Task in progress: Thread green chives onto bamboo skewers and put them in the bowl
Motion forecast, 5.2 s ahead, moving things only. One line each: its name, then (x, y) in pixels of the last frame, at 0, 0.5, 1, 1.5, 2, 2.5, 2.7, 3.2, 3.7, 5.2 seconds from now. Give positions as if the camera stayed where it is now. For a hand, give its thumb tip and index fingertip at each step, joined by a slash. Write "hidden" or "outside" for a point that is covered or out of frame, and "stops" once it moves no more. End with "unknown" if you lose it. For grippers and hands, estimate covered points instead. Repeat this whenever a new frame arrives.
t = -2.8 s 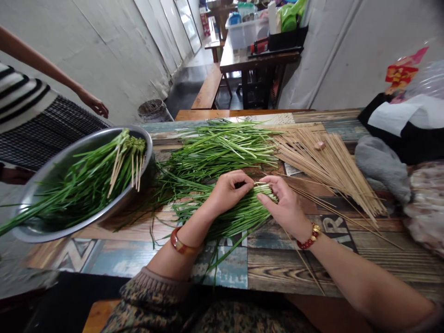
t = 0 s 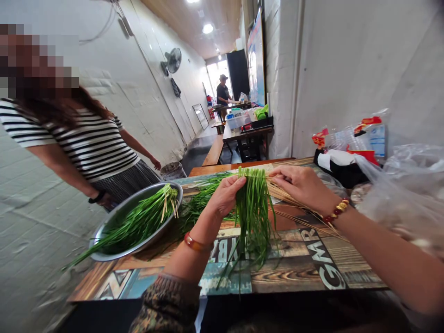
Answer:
bamboo skewer threaded with green chives: (253, 205) (255, 206) (255, 208) (255, 209) (254, 211) (258, 218) (258, 215) (262, 216) (261, 216) (234, 207)
right hand: (274, 179)/(270, 182) (276, 181)/(274, 189) (276, 183)/(276, 191) (276, 184)/(277, 192) (273, 187)/(275, 193) (272, 192)/(273, 199) (276, 192)/(277, 198) (279, 193)/(278, 198) (278, 193)/(278, 200) (257, 190)/(256, 188)

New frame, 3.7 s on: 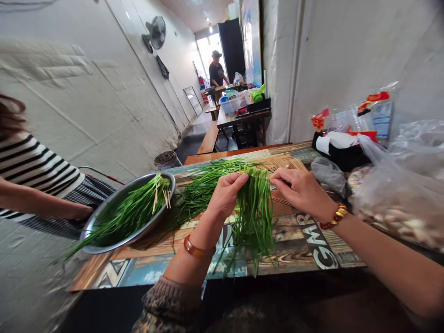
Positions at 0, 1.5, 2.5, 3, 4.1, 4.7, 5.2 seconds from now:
bamboo skewer threaded with green chives: (255, 205) (227, 196) (231, 211) (236, 218) (242, 220) stops
left hand: (250, 176)/(247, 186) (235, 190)/(237, 185) (245, 212)/(251, 199) (230, 199)/(233, 192) (219, 172)/(218, 173) (235, 194)/(233, 194) (233, 194)/(234, 196)
right hand: (274, 181)/(274, 187) (251, 178)/(250, 176) (253, 204)/(257, 206) (251, 207)/(250, 209) (261, 202)/(260, 205) stops

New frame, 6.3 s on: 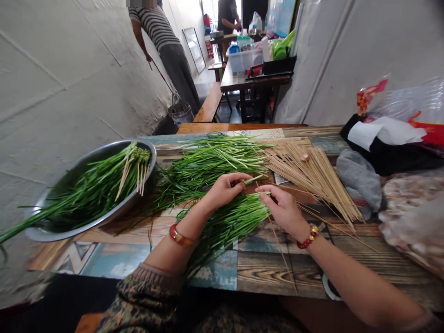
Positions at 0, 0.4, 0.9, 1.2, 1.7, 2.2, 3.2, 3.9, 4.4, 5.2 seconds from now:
right hand: (261, 194)/(256, 192) (256, 188)/(250, 184) stops

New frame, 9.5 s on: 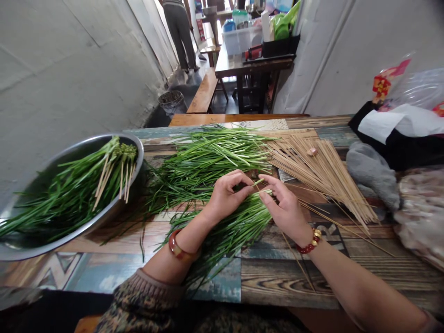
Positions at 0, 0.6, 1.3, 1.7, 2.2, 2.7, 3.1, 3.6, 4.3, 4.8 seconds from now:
single green chive stalk: (234, 190) (236, 199) hidden hidden hidden hidden hidden hidden hidden hidden
single green chive stalk: hidden hidden (213, 157) (222, 175) (230, 188) (232, 191) stops
left hand: (255, 187)/(254, 190) (257, 193)/(257, 198) (225, 160)/(230, 159) (243, 171)/(243, 173) (253, 185)/(252, 185) (252, 186)/(252, 187) (252, 186)/(253, 187) (253, 186)/(254, 190) stops
right hand: (262, 193)/(259, 179) (259, 194)/(259, 190) (259, 196)/(257, 191) (260, 196)/(256, 187) stops

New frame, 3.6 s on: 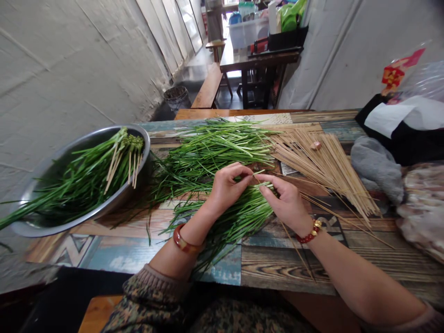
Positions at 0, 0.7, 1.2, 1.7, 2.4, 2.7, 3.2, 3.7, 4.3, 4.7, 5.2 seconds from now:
bamboo skewer threaded with green chives: (243, 211) (244, 211) (243, 212) (244, 212) (244, 212) (245, 212) (245, 213) (245, 212) (244, 212) (238, 200) (214, 192)
single green chive stalk: (234, 180) (234, 180) (234, 181) (235, 182) (234, 182) (234, 183) (234, 184) (234, 183) (238, 190) hidden hidden
left hand: (254, 176)/(255, 179) (253, 175)/(255, 180) (253, 176)/(255, 180) (252, 176)/(256, 181) (252, 177)/(254, 181) (254, 178)/(253, 182) (253, 177)/(252, 180) (254, 177)/(254, 181) (257, 181)/(260, 184) (249, 176)/(249, 175) (212, 153)/(211, 147)
right hand: (262, 187)/(253, 178) (262, 187)/(253, 177) (262, 187)/(254, 178) (263, 187)/(254, 178) (263, 187)/(254, 179) (263, 186)/(254, 179) (262, 187)/(254, 180) (261, 186)/(260, 166) (262, 185)/(261, 179) (278, 171)/(264, 166) (264, 166)/(253, 166)

